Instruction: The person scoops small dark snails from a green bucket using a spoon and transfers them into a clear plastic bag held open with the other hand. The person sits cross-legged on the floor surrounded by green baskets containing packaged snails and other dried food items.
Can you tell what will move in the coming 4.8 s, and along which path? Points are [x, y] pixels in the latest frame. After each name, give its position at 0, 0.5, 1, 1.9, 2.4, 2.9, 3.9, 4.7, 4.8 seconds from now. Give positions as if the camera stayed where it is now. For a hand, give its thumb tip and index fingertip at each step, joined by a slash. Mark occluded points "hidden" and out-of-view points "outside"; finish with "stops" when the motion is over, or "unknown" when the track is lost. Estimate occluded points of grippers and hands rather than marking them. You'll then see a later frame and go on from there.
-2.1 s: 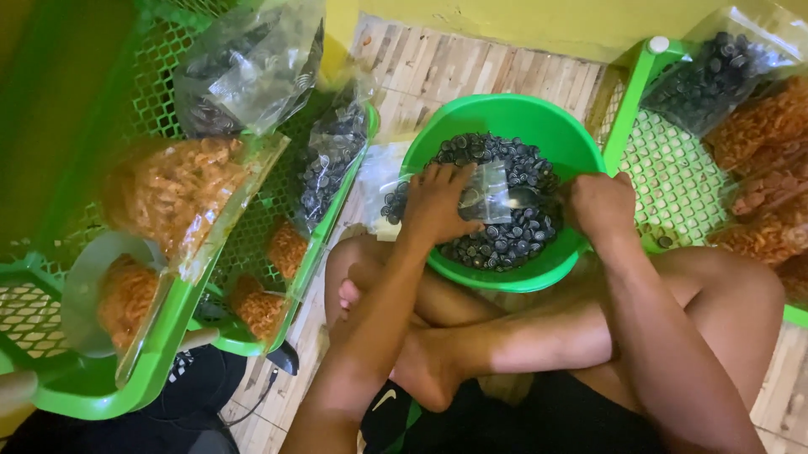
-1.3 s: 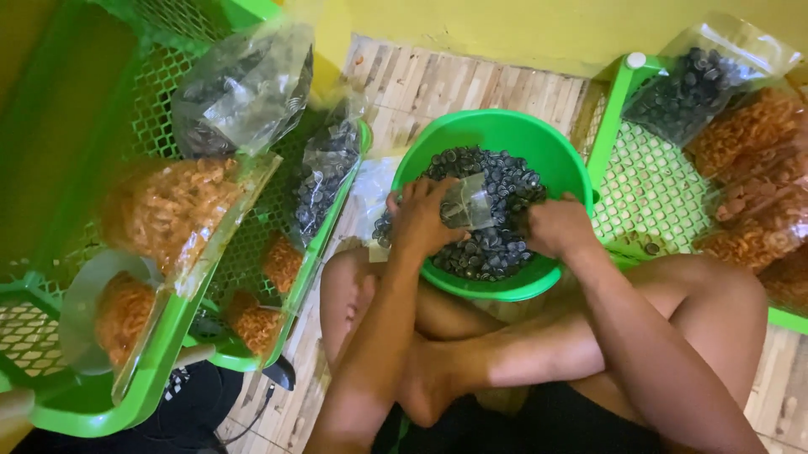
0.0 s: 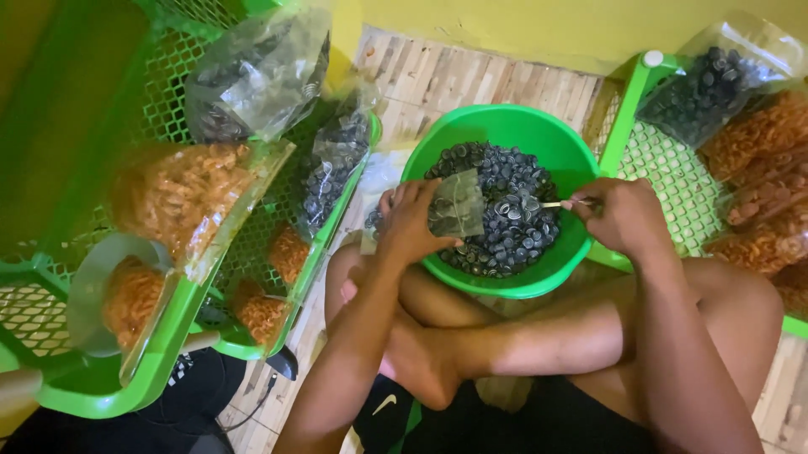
metal spoon: [548, 204] [505, 205] [542, 216] [515, 231] [509, 233] [548, 213] [535, 186] [512, 231] [512, 234]
small clear plastic bag: [438, 209] [458, 211] [452, 210] [457, 209] [453, 215] [451, 213] [454, 213] stops
left hand: [462, 245]/[441, 179] [471, 221]/[467, 187] [467, 206]/[466, 197] [463, 204]/[460, 195] [460, 207]/[456, 198] [458, 205]/[454, 197] [466, 206]/[464, 198] stops
right hand: [576, 203]/[568, 202] [522, 206]/[519, 204] [578, 214]/[568, 220] [518, 233]/[513, 228] [513, 234]/[511, 231] [583, 212]/[568, 212] [565, 195]/[561, 200] [527, 235]/[516, 232] [523, 236]/[512, 235]

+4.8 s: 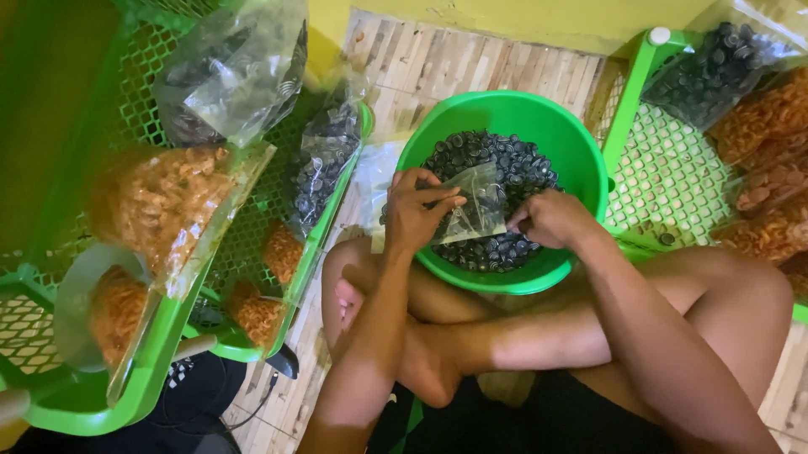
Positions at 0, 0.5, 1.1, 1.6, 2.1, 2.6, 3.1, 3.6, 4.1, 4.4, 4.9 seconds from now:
metal spoon: [511, 227] [536, 216] [493, 205] [562, 163] [548, 192] [525, 200] [516, 211] [563, 193] [495, 195] [559, 174] [553, 213]
right hand: [523, 229]/[511, 228] [557, 213]/[554, 210] [529, 215]/[500, 204] [604, 192]/[600, 191] [573, 182]/[573, 194] [527, 204]/[528, 203] [527, 208]/[520, 204] [593, 189]/[582, 189] [533, 197]/[509, 196] [598, 177]/[589, 171] [591, 199]/[597, 211]

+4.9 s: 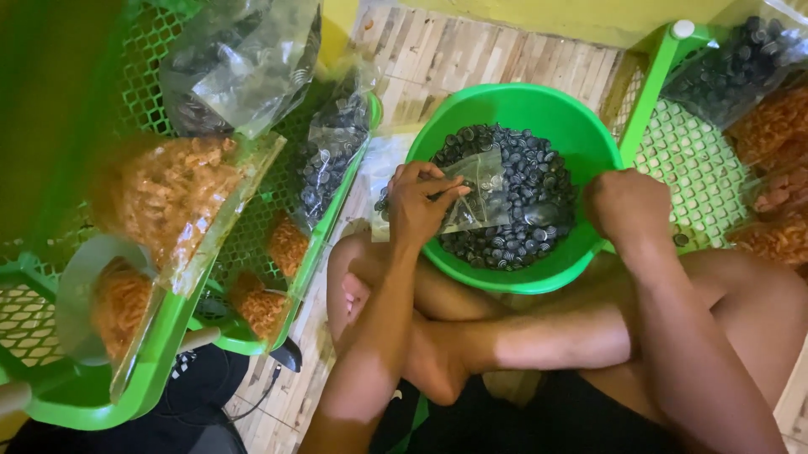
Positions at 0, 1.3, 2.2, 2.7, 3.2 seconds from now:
metal spoon: [564, 211] [513, 230] [572, 188] [519, 187] [545, 202]
right hand: [605, 197]/[610, 210] [521, 229]/[514, 226] [604, 190]/[594, 186] [558, 208]/[537, 188] [582, 204]/[578, 212]

